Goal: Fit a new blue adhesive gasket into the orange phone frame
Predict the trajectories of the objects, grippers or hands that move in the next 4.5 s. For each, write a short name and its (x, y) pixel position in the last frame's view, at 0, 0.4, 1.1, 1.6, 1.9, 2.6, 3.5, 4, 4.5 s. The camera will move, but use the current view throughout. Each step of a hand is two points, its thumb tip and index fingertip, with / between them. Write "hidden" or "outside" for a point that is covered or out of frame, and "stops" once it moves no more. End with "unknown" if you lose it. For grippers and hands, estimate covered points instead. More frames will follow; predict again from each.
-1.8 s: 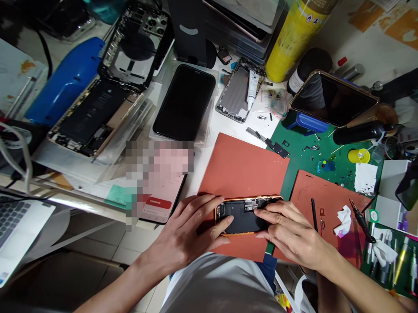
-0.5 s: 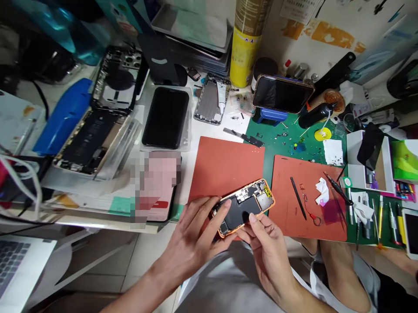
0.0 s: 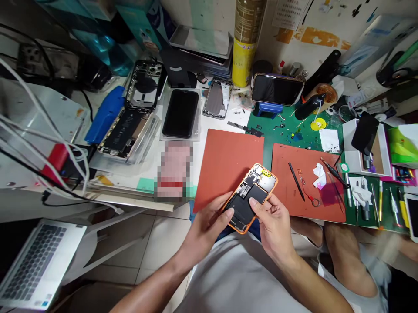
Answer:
orange phone frame with battery: (250, 198) (253, 206) (256, 210) (256, 211) (256, 211) (261, 210) (266, 209) (265, 210) (260, 213)
left hand: (234, 212)/(236, 195) (248, 225)/(240, 210) (251, 228)/(250, 214) (250, 226)/(253, 214) (252, 227)/(252, 218) (254, 219)/(256, 214) (255, 220)/(257, 222) (253, 219)/(256, 221) (257, 216)/(253, 213)
right hand: (252, 199)/(254, 191) (259, 207)/(256, 197) (263, 210)/(257, 195) (262, 211)/(256, 196) (259, 213)/(257, 200) (255, 212)/(260, 202) (258, 217)/(264, 206) (256, 217)/(263, 205) (266, 213)/(261, 203)

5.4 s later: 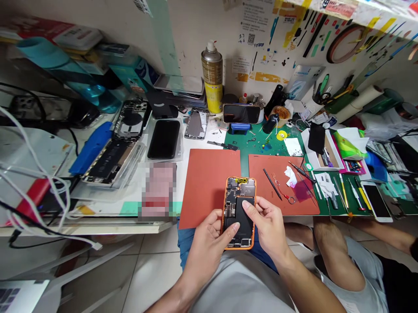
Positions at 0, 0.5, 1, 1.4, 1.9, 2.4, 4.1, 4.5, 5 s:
orange phone frame with battery: (239, 213) (240, 213) (242, 213) (242, 212) (242, 213) (243, 215) (260, 216) (252, 228) (252, 229)
left hand: (242, 222)/(236, 217) (244, 223)/(237, 218) (244, 223)/(239, 217) (249, 226)/(245, 216) (249, 226)/(246, 212) (249, 229)/(244, 215) unknown
right hand: (245, 202)/(239, 199) (246, 198)/(241, 197) (247, 198)/(239, 196) (247, 198)/(240, 199) (249, 200)/(242, 204) (248, 204)/(240, 199) (261, 220)/(256, 210) (263, 217)/(251, 212) (260, 219)/(249, 209)

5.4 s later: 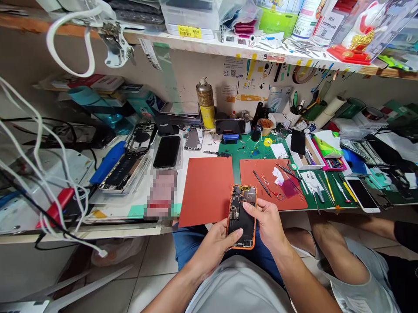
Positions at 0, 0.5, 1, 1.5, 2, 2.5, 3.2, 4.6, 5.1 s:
left hand: (247, 230)/(249, 223) (248, 234)/(247, 227) (249, 232)/(243, 225) (250, 232)/(243, 223) (247, 228)/(250, 228) (252, 237)/(251, 228) (252, 240)/(254, 227) (249, 226)/(250, 226) (254, 230)/(248, 225)

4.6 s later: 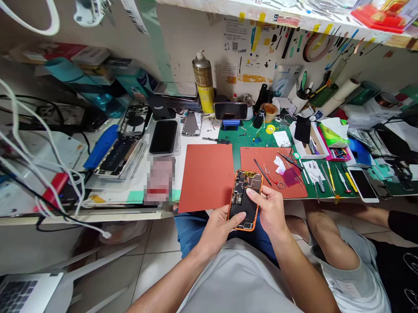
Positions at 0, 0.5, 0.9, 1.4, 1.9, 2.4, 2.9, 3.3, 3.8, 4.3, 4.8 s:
orange phone frame with battery: (245, 200) (245, 199) (245, 196) (243, 195) (243, 194) (244, 196) (243, 197) (240, 199) (237, 200) (234, 197) (236, 195)
left hand: (248, 213)/(249, 213) (253, 218)/(247, 212) (246, 207)/(248, 210) (251, 212)/(247, 209) (253, 214)/(247, 208) (241, 208)/(247, 206) (238, 205)/(244, 206) (239, 207)/(242, 206) (239, 206)/(241, 203) (240, 210)/(237, 208) (244, 211)/(239, 206)
right hand: (248, 190)/(246, 187) (247, 187)/(246, 186) (248, 184)/(248, 183) (245, 183)/(245, 183) (246, 183)/(246, 182) (246, 185)/(247, 183) (245, 186)/(245, 184) (243, 189)/(242, 187) (240, 190)/(237, 187) (237, 186)/(234, 186) (237, 186)/(235, 185)

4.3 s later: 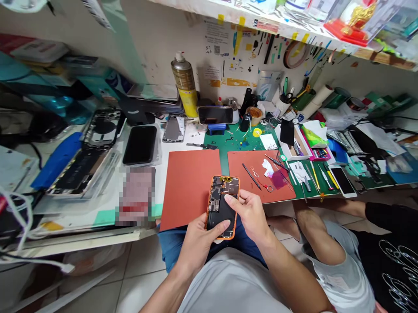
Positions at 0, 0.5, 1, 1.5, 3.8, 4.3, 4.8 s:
translucent purple plastic film: (279, 178) (279, 178) (279, 178) (279, 178) (277, 183) (272, 136) (265, 127)
right hand: (226, 196)/(223, 195) (225, 196)/(224, 194) (230, 193)/(224, 191) (232, 193)/(226, 194) (272, 183)/(273, 177) (270, 136)/(272, 131) (264, 128)/(266, 125)

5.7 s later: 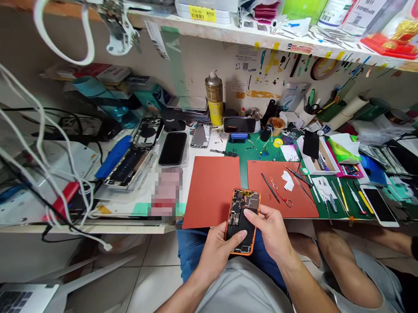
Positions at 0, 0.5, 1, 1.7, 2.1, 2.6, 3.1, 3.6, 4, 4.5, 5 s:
left hand: (248, 231)/(246, 229) (248, 231)/(248, 228) (250, 233)/(254, 227) (256, 240)/(249, 228) (250, 233)/(250, 227) (255, 239)/(248, 229) (253, 239)/(250, 230) (249, 238)/(252, 231) (248, 237)/(251, 233) stops

